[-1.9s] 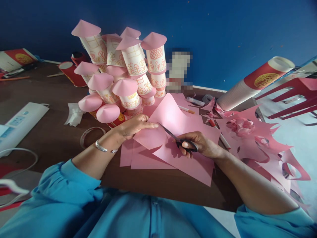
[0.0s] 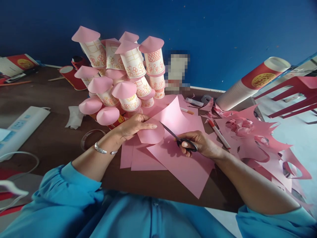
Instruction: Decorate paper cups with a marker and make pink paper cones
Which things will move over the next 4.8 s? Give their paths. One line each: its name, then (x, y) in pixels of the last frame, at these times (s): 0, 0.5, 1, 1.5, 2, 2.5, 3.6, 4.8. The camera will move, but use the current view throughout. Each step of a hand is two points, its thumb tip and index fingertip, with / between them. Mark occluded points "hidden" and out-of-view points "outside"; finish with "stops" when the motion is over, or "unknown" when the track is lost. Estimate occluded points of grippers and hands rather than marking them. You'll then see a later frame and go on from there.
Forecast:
left hand: (159, 127)/(154, 130) (159, 129)/(153, 131) (159, 124)/(148, 127) (159, 127)/(149, 129) stops

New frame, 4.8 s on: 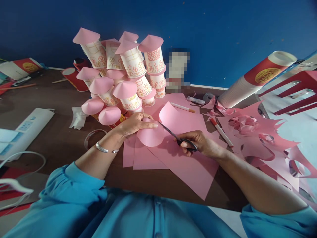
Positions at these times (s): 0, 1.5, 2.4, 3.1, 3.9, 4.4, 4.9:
black-handled scissors: (179, 139) (185, 125) (178, 133) stops
pink paper circle: (151, 134) (167, 133) (159, 122) (159, 123) (158, 123) (158, 122) (157, 121)
left hand: (160, 126)/(152, 128) (171, 136)/(163, 133) (160, 120)/(157, 122) (162, 122)/(158, 121) (161, 122)/(159, 122) (160, 121)/(157, 122) (159, 119)/(153, 122)
right hand: (179, 144)/(173, 143) (176, 133)/(183, 123) (176, 139)/(168, 132) (176, 138)/(169, 131) (176, 137)/(169, 132) (176, 137)/(170, 134) (176, 138)/(171, 135)

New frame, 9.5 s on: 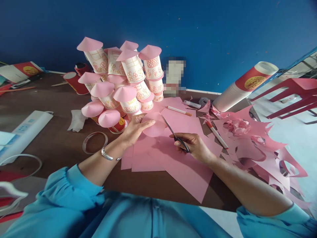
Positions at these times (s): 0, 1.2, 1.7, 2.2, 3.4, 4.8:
pink paper circle: (154, 124) (152, 126) (152, 126) (152, 126) (152, 129) (153, 132)
left hand: (157, 121)/(156, 123) (157, 121)/(155, 124) (156, 121)/(154, 125) (155, 119)/(151, 124) (157, 123)/(146, 126) (160, 126)/(150, 130)

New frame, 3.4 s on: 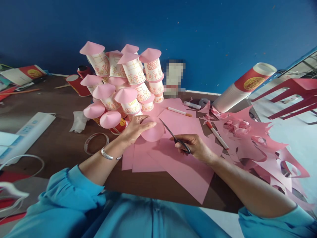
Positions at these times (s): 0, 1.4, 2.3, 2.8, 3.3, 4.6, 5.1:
black-handled scissors: (176, 139) (176, 140) (179, 132) (180, 130) (182, 129) (187, 124) (190, 121)
pink paper circle: (153, 130) (153, 132) (154, 124) (160, 126) (164, 127) (174, 128) (177, 124)
left hand: (158, 124)/(147, 127) (160, 127)/(151, 131) (153, 117)/(151, 123) (158, 123)/(155, 124) (160, 125)/(156, 127) (158, 126)/(163, 123) (171, 116)/(166, 123)
right hand: (173, 144)/(169, 142) (173, 146)/(169, 142) (180, 138)/(181, 130) (179, 136)/(177, 129) (175, 136)/(178, 128) (181, 132)/(184, 123) (183, 128)/(186, 121)

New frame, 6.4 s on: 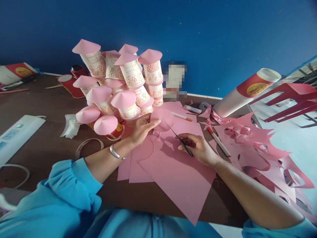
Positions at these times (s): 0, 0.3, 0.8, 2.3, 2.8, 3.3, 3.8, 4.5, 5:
black-handled scissors: (181, 141) (179, 140) (179, 139) (179, 140) (179, 141) (177, 140) (182, 136) (178, 135) (185, 135)
pink paper circle: (162, 120) (163, 121) (162, 121) (163, 121) (160, 119) (162, 121) (159, 127) (161, 142) (148, 153)
left hand: (161, 120)/(157, 121) (161, 121)/(158, 124) (161, 121)/(154, 126) (162, 122)/(152, 127) (160, 119)/(159, 120) (162, 120)/(159, 121) (161, 130)/(155, 129) (163, 152)/(155, 142) (151, 143)/(144, 146)
right hand: (175, 147)/(175, 139) (175, 147)/(173, 140) (175, 147)/(172, 139) (176, 147)/(172, 139) (181, 145)/(179, 140) (189, 146)/(180, 141) (193, 139)/(184, 134) (184, 139)/(181, 137) (194, 109)/(191, 107)

